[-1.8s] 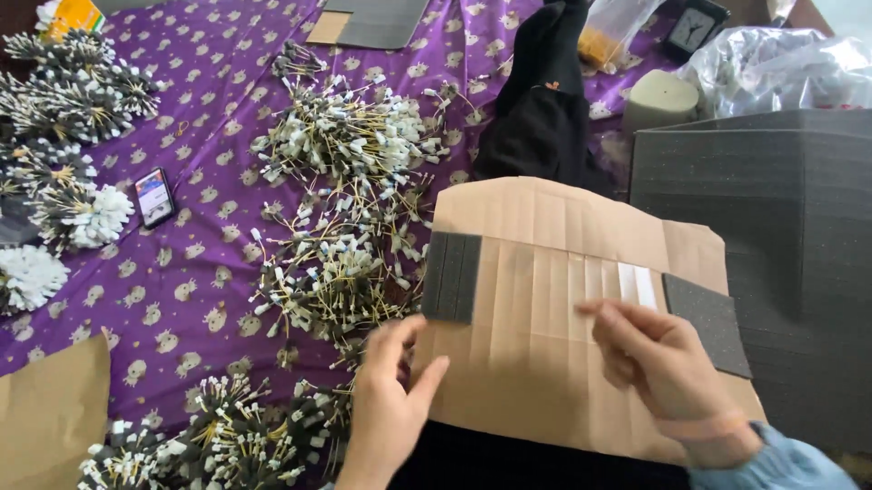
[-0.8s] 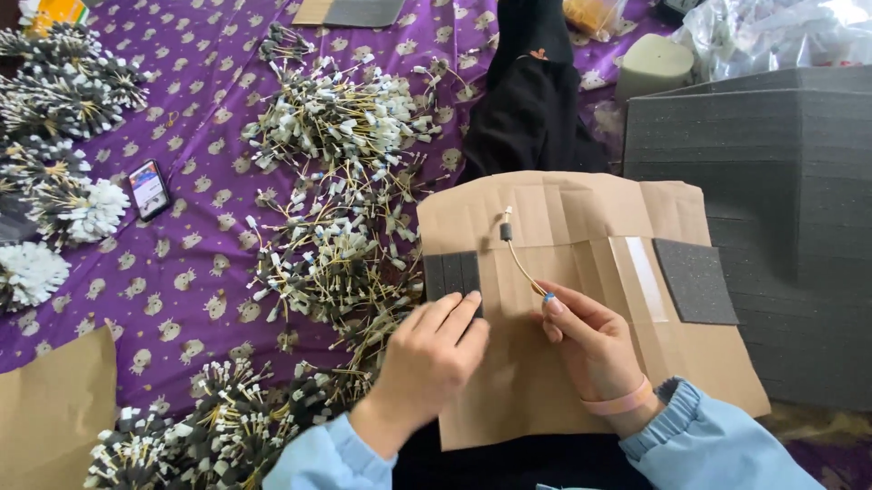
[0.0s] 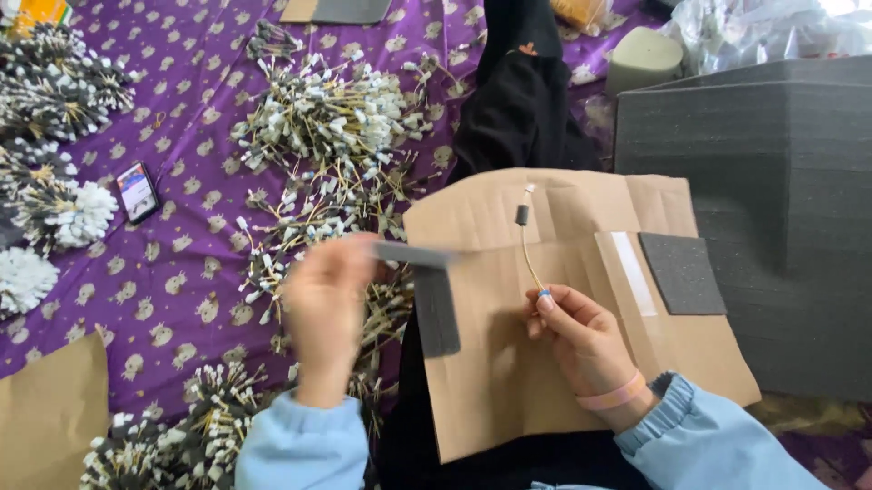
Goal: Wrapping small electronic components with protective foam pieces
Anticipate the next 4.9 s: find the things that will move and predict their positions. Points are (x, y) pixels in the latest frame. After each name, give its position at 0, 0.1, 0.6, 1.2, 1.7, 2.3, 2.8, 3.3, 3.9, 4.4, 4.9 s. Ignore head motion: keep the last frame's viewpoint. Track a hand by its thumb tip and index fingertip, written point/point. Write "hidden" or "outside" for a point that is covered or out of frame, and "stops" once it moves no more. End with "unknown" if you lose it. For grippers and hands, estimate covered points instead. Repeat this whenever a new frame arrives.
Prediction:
yellow wire with white connectors: (529, 263) (538, 262) (542, 279) (482, 306) (486, 302) (474, 323) (478, 343) (493, 368) (504, 360) stops
dark gray foam strip: (413, 255) (346, 239) (475, 321) (516, 370) (519, 376) (525, 355) (543, 309) (516, 325) (538, 350) (534, 352) (532, 360)
left hand: (362, 249)/(372, 244) (323, 260)/(328, 259) (465, 316)/(474, 309) (527, 350)/(526, 366) (527, 353)/(528, 372) (533, 351)/(533, 361) (396, 282)/(401, 273) (513, 327)/(515, 323) (553, 373)/(562, 330) (542, 381)/(557, 343) (545, 393)/(557, 361)
right hand: (546, 305)/(531, 295) (548, 305)/(531, 300) (557, 326)/(539, 325) (573, 342)/(570, 334) (564, 351)/(574, 344) (548, 365)/(557, 358) (560, 377)/(569, 367) (545, 381)/(550, 363) (576, 346)/(571, 341) (568, 374)/(566, 340) (565, 383)/(561, 352)

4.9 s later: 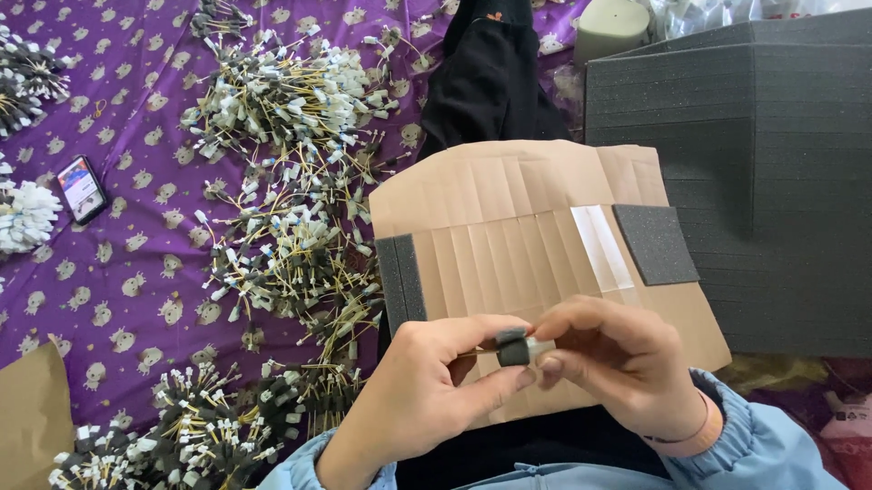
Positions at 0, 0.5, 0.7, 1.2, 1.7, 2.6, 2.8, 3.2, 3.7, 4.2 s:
yellow wire with white connectors: (477, 353) (478, 353) (478, 354) (480, 347) (563, 363) (542, 332) (560, 341) (548, 381) (553, 347) (528, 358)
yellow wire with white connectors: hidden hidden hidden hidden hidden (438, 289) (476, 274) (498, 288) (522, 231) (504, 234)
dark gray foam strip: (512, 346) (512, 342) (511, 343) (511, 335) (580, 310) (561, 328) (557, 332) (551, 338) (562, 298) (542, 320)
dark gray foam strip: (409, 278) (409, 278) (409, 278) (409, 278) (409, 278) (409, 278) (409, 278) (409, 278) (412, 273) (434, 295)
left hand: (527, 383)/(538, 347) (527, 374)/(530, 338) (524, 377)/(532, 343) (478, 361)/(474, 355) (355, 295)/(363, 292) (423, 314)/(408, 264) (428, 338)/(405, 273) (355, 347)/(355, 333) (393, 309)/(400, 312) (462, 350)/(457, 324)
right hand: (548, 367)/(542, 335) (546, 351)/(540, 334) (546, 365)/(539, 346) (547, 332)/(538, 323) (575, 272)/(535, 249) (488, 293)/(472, 298) (530, 283)/(500, 276) (539, 306)/(512, 295) (554, 267)/(536, 272) (535, 287)/(515, 285)

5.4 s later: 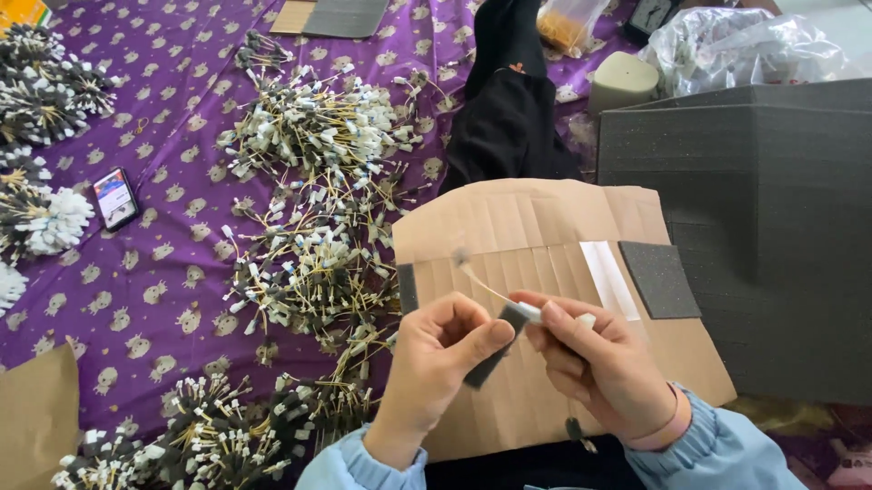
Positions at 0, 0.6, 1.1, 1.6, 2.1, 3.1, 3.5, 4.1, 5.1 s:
yellow wire with white connectors: (575, 388) (582, 396) (578, 388) (590, 374) (589, 363) (608, 365) (609, 359) (588, 368) (589, 372)
yellow wire with white connectors: (493, 291) (492, 292) (470, 304) (468, 330) (474, 340) (485, 356) (485, 357) (475, 364) (474, 358)
dark gray foam strip: hidden (586, 361) hidden hidden hidden (601, 352) (604, 350) (581, 359) (582, 362)
dark gray foam strip: (495, 346) (510, 356) (507, 338) (507, 303) (496, 305) (516, 327) (520, 340) (508, 351) (512, 353)
left hand: (507, 332)/(492, 341) (523, 330)/(505, 345) (519, 326)/(511, 332) (507, 344)/(477, 274) (500, 315)/(499, 314) (532, 371)/(534, 340) (534, 376)/(536, 335) (522, 381)/(525, 340) (516, 375)/(510, 341)
right hand: (556, 312)/(516, 297) (571, 314)/(555, 320) (549, 336)/(543, 333) (548, 332)/(531, 322) (542, 346)/(528, 335) (551, 361)/(545, 333) (557, 351)/(545, 329) (536, 363)/(532, 347) (533, 362)/(522, 311)

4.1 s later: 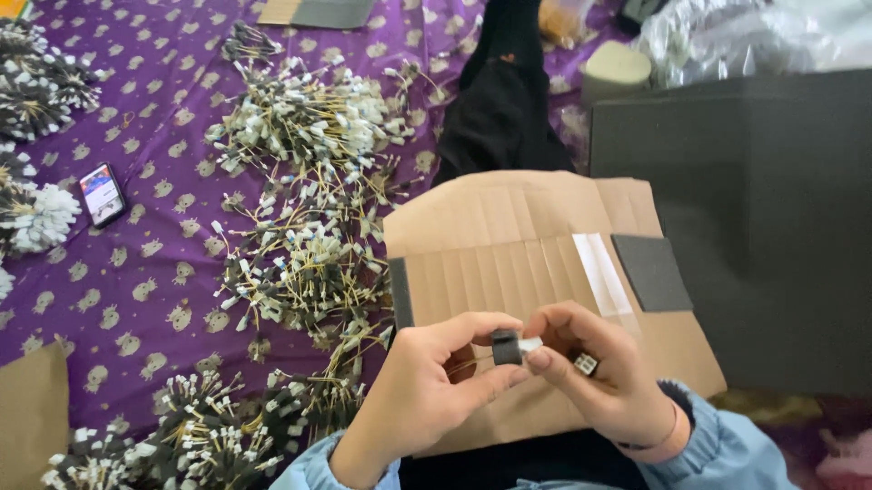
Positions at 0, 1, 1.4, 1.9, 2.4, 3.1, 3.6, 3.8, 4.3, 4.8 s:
yellow wire with white connectors: (586, 365) (587, 368) (604, 356) (568, 353) (573, 339) (577, 344) (598, 330) (534, 346) (548, 319) (554, 317)
yellow wire with white connectors: (471, 361) (471, 354) (481, 350) (511, 330) (569, 346) (586, 346) (610, 329) (549, 346) (563, 317) (566, 315)
yellow wire with white connectors: hidden hidden hidden hidden hidden hidden (265, 281) (341, 282) (490, 259) (509, 238)
dark gray foam strip: (579, 355) (580, 359) (596, 347) (590, 311) (586, 294) (580, 334) (576, 362) (526, 378) (526, 351) (527, 348)
dark gray foam strip: (505, 347) (508, 349) (527, 341) (556, 288) (597, 297) (599, 339) (601, 371) (549, 384) (547, 355) (549, 355)
left hand: (519, 378)/(522, 336) (513, 372)/(507, 337) (455, 369)/(454, 366) (500, 347)/(503, 333) (539, 370)/(549, 347) (383, 300)/(400, 285) (254, 268)/(265, 269) (317, 254)/(324, 249) (429, 355)/(410, 302) (250, 294)/(248, 282)
right hand: (533, 360)/(529, 344) (530, 359)/(519, 307) (547, 344)/(533, 335) (609, 264)/(556, 255) (623, 251)/(594, 258) (548, 339)/(520, 320) (559, 296)/(531, 294) (491, 323)/(466, 284) (535, 272)/(510, 279) (547, 272)/(512, 264)

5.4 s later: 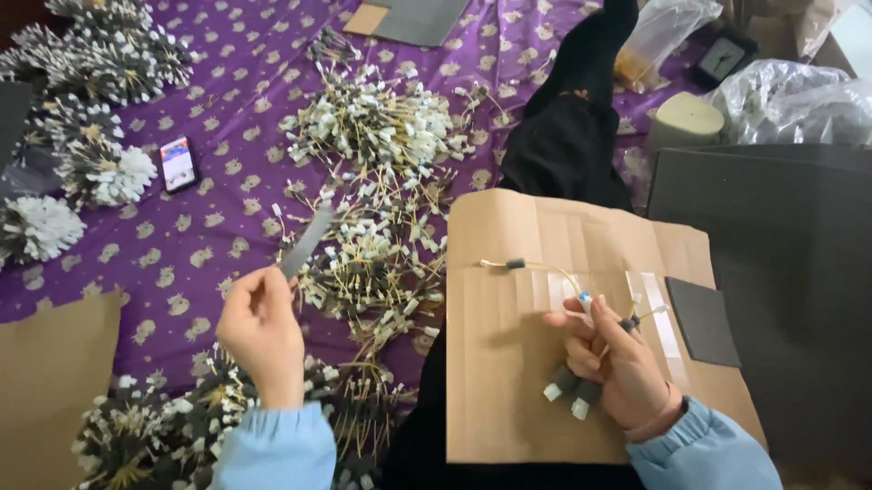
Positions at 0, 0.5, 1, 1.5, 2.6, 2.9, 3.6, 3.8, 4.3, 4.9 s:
yellow wire with white connectors: (599, 351) (611, 359) (622, 358) (626, 388) (632, 423) (631, 394) (642, 430) (646, 423) (657, 408) (670, 417)
yellow wire with white connectors: (613, 354) (626, 359) (640, 363) (646, 397) (646, 432) (648, 399) (653, 438) (659, 429) (673, 413) (690, 420)
yellow wire with white connectors: (556, 271) (568, 259) (564, 268) (543, 334) (533, 317) (518, 323) (525, 368) (521, 363) (532, 358) (539, 369)
dark gray foam strip: (565, 380) (575, 397) (584, 391) (577, 389) (581, 407) (582, 412) hidden hidden hidden hidden
dark gray foam strip: (587, 392) (604, 407) (610, 404) (603, 409) (610, 423) (611, 427) hidden hidden hidden hidden
dark gray foam strip: (307, 242) (514, 307) (476, 336) (541, 384) (536, 394) (561, 354) (555, 335) (555, 331) (576, 358) (568, 351)
left hand: (279, 274)/(278, 269) (538, 388)/(523, 352) (457, 306)/(468, 323) (557, 345)/(561, 368) (565, 355)/(560, 378) (557, 376)/(556, 355) (564, 346)/(529, 359) (551, 337)/(548, 343) (583, 388)/(591, 349) (561, 385)/(567, 359)
right hand: (605, 298)/(571, 305) (614, 300)/(580, 311) (613, 310)/(575, 302) (586, 365)/(601, 349) (566, 393)/(571, 381) (588, 367)/(599, 359) (568, 403)/(580, 395) (575, 393)/(581, 377) (582, 379)/(597, 357) (587, 398)/(591, 372)

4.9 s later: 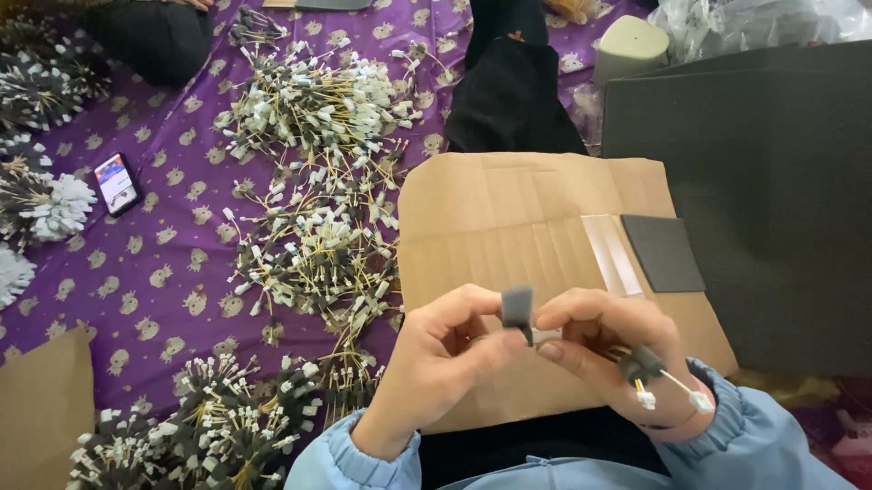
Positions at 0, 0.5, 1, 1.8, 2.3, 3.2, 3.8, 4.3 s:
yellow wire with white connectors: (627, 361) (621, 356) (616, 358) (616, 360) (614, 357) (559, 357) (583, 338) (574, 336)
yellow wire with white connectors: (646, 361) (640, 356) (635, 358) (633, 361) (630, 354) (570, 351) (600, 340) (587, 339)
yellow wire with white connectors: (490, 336) (488, 335) (493, 349) (476, 355) (488, 341) (498, 346) (603, 355) (592, 354)
dark gray foam strip: (516, 313) (514, 316) (516, 334) (512, 340) (516, 338) (571, 371) (601, 390) (591, 391)
left hand: (513, 349)/(516, 321) (522, 353)/(530, 320) (524, 364)/(535, 327) (529, 377)/(534, 329) (526, 363)/(532, 319) (515, 383)/(504, 341) (355, 299)/(355, 297) (261, 246)/(290, 243)
right hand: (545, 356)/(544, 329) (543, 343)/(546, 317) (542, 359)/(545, 321) (536, 357)/(536, 328) (540, 345)/(546, 322) (513, 346)/(484, 327) (556, 304)/(524, 316) (541, 309)/(508, 284)

